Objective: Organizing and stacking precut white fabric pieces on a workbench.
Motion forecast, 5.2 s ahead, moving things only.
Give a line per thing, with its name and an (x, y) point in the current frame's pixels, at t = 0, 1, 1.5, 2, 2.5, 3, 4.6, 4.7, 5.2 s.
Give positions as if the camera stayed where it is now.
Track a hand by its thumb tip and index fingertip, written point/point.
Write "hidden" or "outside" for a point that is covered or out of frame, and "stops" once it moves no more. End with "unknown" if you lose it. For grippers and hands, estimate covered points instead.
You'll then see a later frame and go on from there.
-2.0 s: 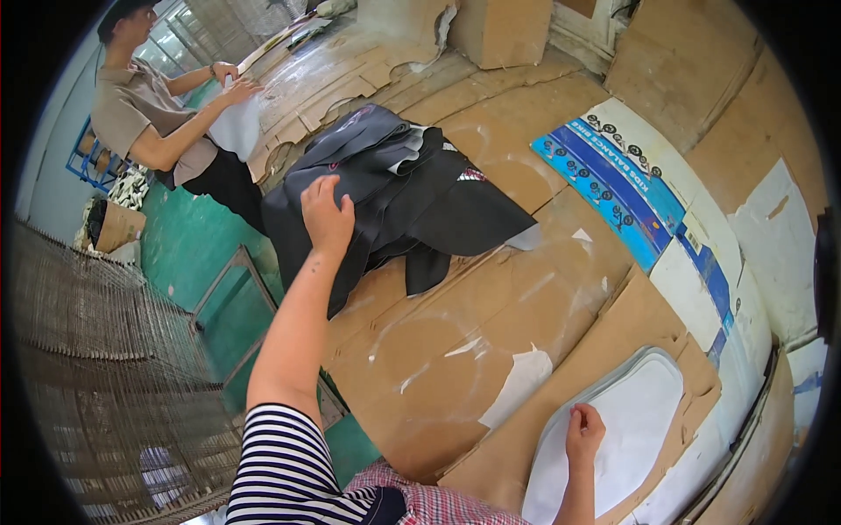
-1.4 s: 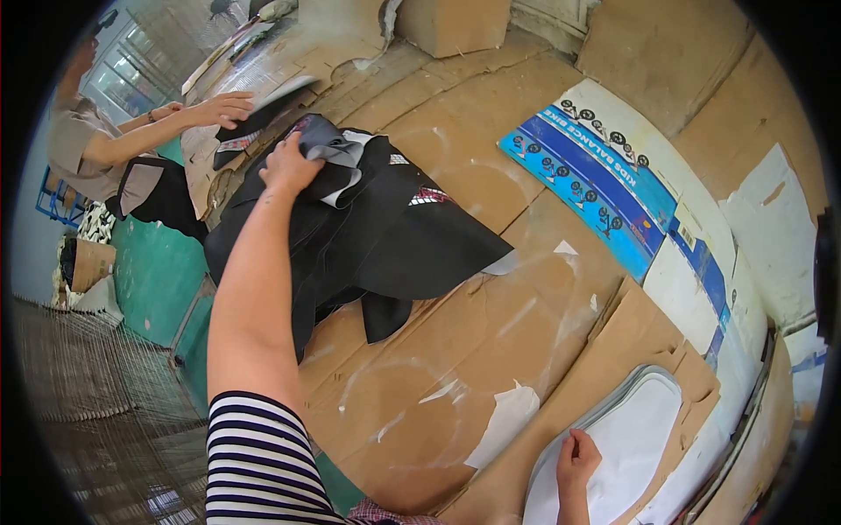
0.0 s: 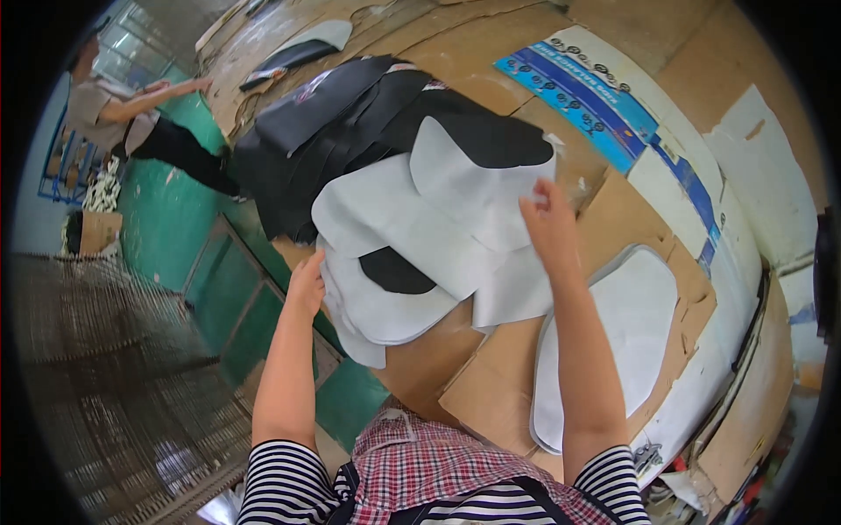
bundle of white fabric pieces with black backing: (381, 302) (383, 291) (382, 258) (349, 202) outside (606, 398) (611, 406) stops
left hand: (324, 251)/(330, 257) (368, 300)/(360, 290) (369, 270)/(359, 259) (360, 206)/(300, 158) (452, 351)/(475, 327) (530, 334)/(530, 310) (529, 326)/(522, 313) (521, 329)/(514, 320) (518, 326)/(507, 327)
right hand: (514, 206)/(525, 191) (417, 263)/(406, 235) (438, 210)/(433, 192) (476, 151)/(439, 112) (746, 481)/(763, 469) (648, 348)/(657, 338) (625, 396)/(632, 391) (628, 394)/(632, 389) (623, 386)/(627, 381)

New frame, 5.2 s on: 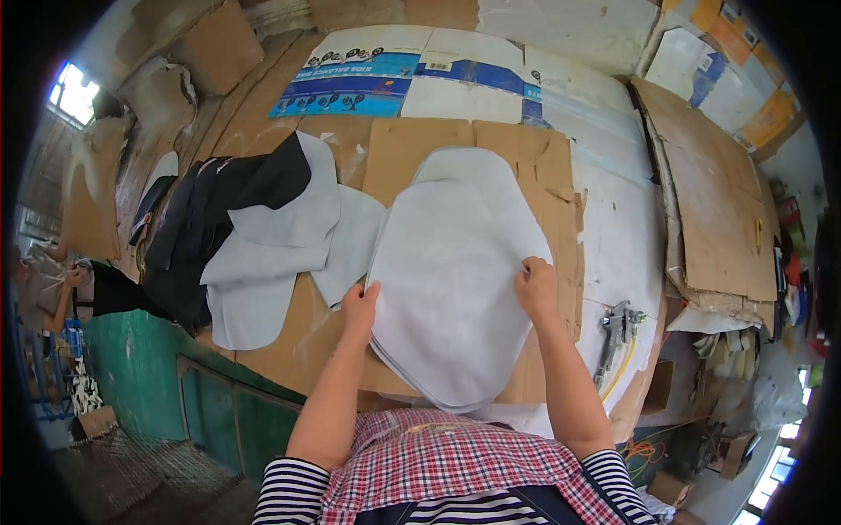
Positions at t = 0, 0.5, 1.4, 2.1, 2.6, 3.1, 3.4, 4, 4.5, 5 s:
bundle of white fabric pieces with black backing: (453, 291) (446, 291) (475, 252) (438, 248) (438, 248) (438, 248) (438, 248) (438, 248) (438, 248) hidden
white fabric piece with black backing: (263, 260) (263, 260) (263, 260) (263, 260) (273, 249) (395, 305) (449, 270) (472, 280) (466, 160) (467, 261)
left hand: (377, 287)/(371, 294) (374, 297)/(373, 286) (396, 257)/(393, 247) (355, 268)/(340, 257) (289, 244)/(289, 244) (347, 320)/(353, 293) (364, 264)/(353, 244) (394, 271)/(394, 283) (426, 193)/(445, 181) (405, 327)/(411, 304)
right hand: (522, 273)/(525, 266) (505, 272)/(519, 260) (536, 248)/(541, 237) (543, 255)/(555, 233) (531, 243)/(534, 229) (429, 274)/(430, 254) (503, 282)/(510, 254) (518, 299)/(519, 280) (513, 123)/(512, 110) (515, 329)/(519, 312)

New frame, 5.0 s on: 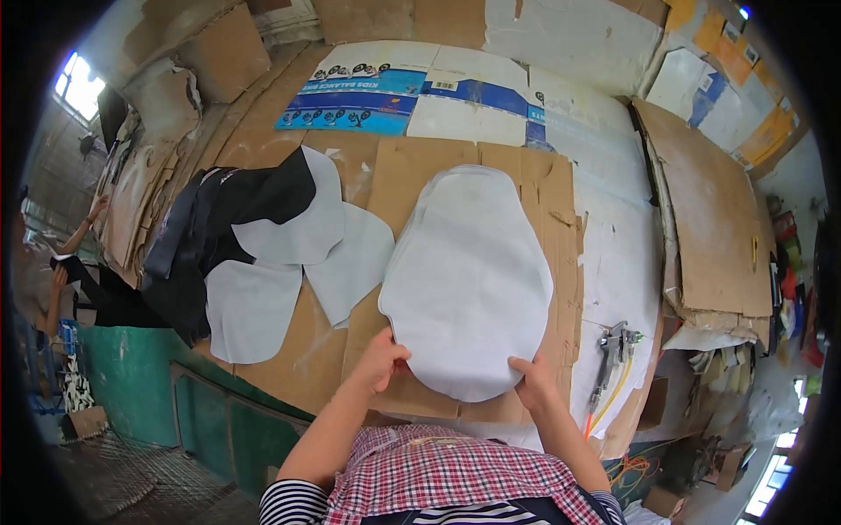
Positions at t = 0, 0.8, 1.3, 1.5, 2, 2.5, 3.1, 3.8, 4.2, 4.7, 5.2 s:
white fabric piece with black backing: (352, 260) (352, 260) (352, 260) (352, 260) (352, 260) (344, 266) (361, 407) (506, 344) (459, 312) (463, 310) (496, 290)
left hand: (406, 349)/(413, 327) (401, 309)/(402, 304) (410, 321)/(407, 316) (410, 324)/(399, 316) (441, 334)/(431, 304) (328, 301)/(326, 297) (349, 430)/(358, 405) (435, 315)/(441, 295) (399, 283)/(398, 268) (421, 247)/(433, 238) (459, 288)/(455, 264)
right hand: (513, 353)/(516, 336) (529, 330)/(526, 337) (532, 324)/(530, 329) (538, 326)/(548, 316) (478, 348)/(475, 322) (477, 351)/(473, 336) (406, 350)/(403, 333) (526, 219)/(497, 180) (515, 245)/(517, 229) (461, 252)/(445, 222) (558, 269)/(553, 266)

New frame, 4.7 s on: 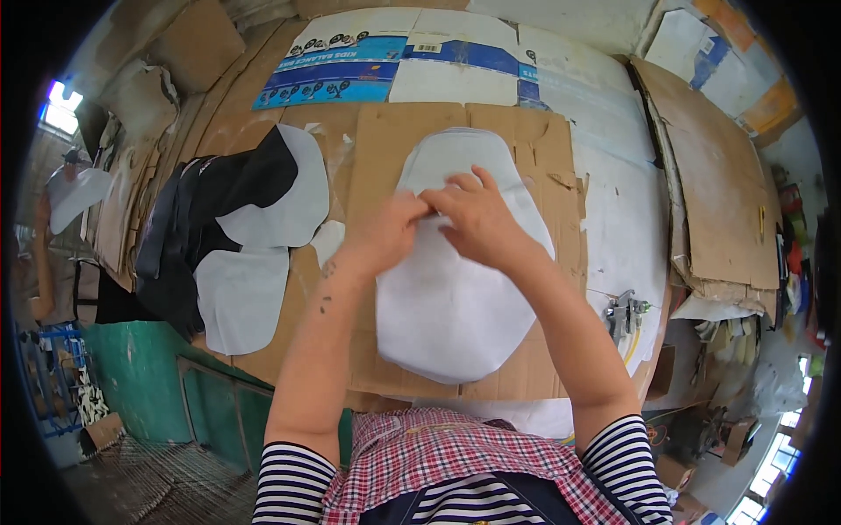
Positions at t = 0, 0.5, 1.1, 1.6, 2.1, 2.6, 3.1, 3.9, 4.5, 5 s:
white fabric piece with black backing: (460, 289) (497, 263) (468, 248) (443, 243) stops
white fabric piece with black backing: (242, 297) (242, 297) (242, 297) (242, 297) (242, 297) (242, 297) (242, 297) (246, 294) (309, 286) (461, 189)
left hand: (411, 219)/(425, 208) (458, 260)/(453, 233) (475, 281)/(467, 246) (484, 299)/(475, 257) (478, 304)/(461, 257) (479, 309)/(457, 258) (457, 282)/(442, 251) (210, 331)/(210, 333) (260, 283)/(267, 249) (381, 234)/(395, 214)
right hand: (457, 221)/(437, 189) (565, 237)/(560, 233) (518, 304)/(513, 316) (524, 285)/(533, 262) (486, 256)/(495, 228) (455, 225)/(447, 195) (485, 169)/(488, 143) (491, 252)/(486, 239) (482, 223)/(414, 237) (561, 204)/(559, 177)

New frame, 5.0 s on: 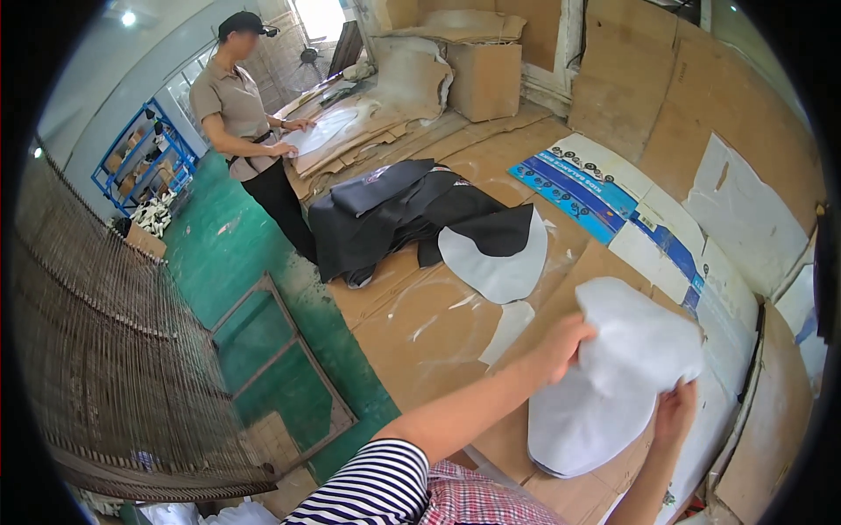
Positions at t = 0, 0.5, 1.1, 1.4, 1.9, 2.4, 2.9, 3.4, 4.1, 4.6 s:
white fabric piece with black backing: (637, 339) (598, 377) (599, 382) (597, 382) (598, 389) stops
stack of white fabric pieces: (591, 413) (591, 413) (591, 413) (591, 413) (598, 385) (593, 388) (578, 405) stops
brown cardboard sheet: (589, 387) (589, 387) (589, 387) (589, 387) (589, 387) (589, 387) (589, 387) (589, 387) (594, 385) (567, 407)
left hand: (594, 333)/(605, 328) (536, 415)/(536, 416) (554, 424)/(558, 402) (565, 437)/(584, 404) (556, 390)/(552, 352) (543, 397)/(530, 360) (495, 419)/(504, 391) (477, 382)/(457, 381) (489, 372)/(471, 379) (453, 407)/(435, 409)
right hand: (680, 382)/(687, 365) (619, 438)/(622, 430) (620, 439)/(624, 431) (622, 447)/(629, 438) (634, 433)/(648, 426) (629, 447)/(641, 443) (550, 490)/(575, 471) (550, 498)/(564, 478) (574, 496)/(583, 478) (523, 520)/(535, 504)

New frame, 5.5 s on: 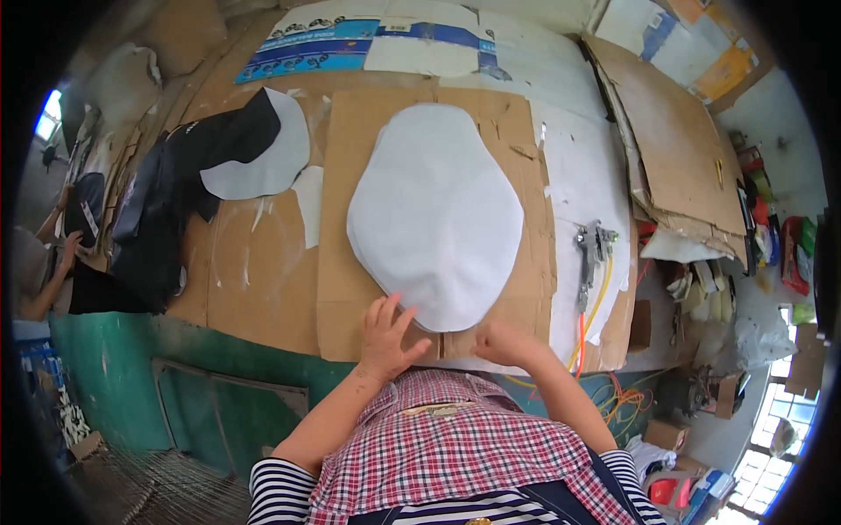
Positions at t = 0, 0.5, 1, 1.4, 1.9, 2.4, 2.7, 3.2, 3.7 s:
white fabric piece with black backing: (265, 155) (265, 155) (249, 149) (384, 218) (427, 240) (441, 214) stops
left hand: (434, 346)/(424, 304) (390, 258)/(380, 239) (283, 158)/(279, 154) (434, 305)/(438, 295) (395, 242)/(379, 213) (436, 202)/(438, 171) (451, 233)/(441, 196) (379, 253)/(359, 226) (335, 307)/(320, 295)
right hand: (480, 342)/(482, 339) (473, 287)/(469, 263) (514, 254)/(507, 244) (468, 199)/(470, 188) (488, 230)/(490, 204) (515, 250)/(521, 230) (495, 247)/(496, 217) (587, 280)/(605, 259) (613, 272)/(618, 255)

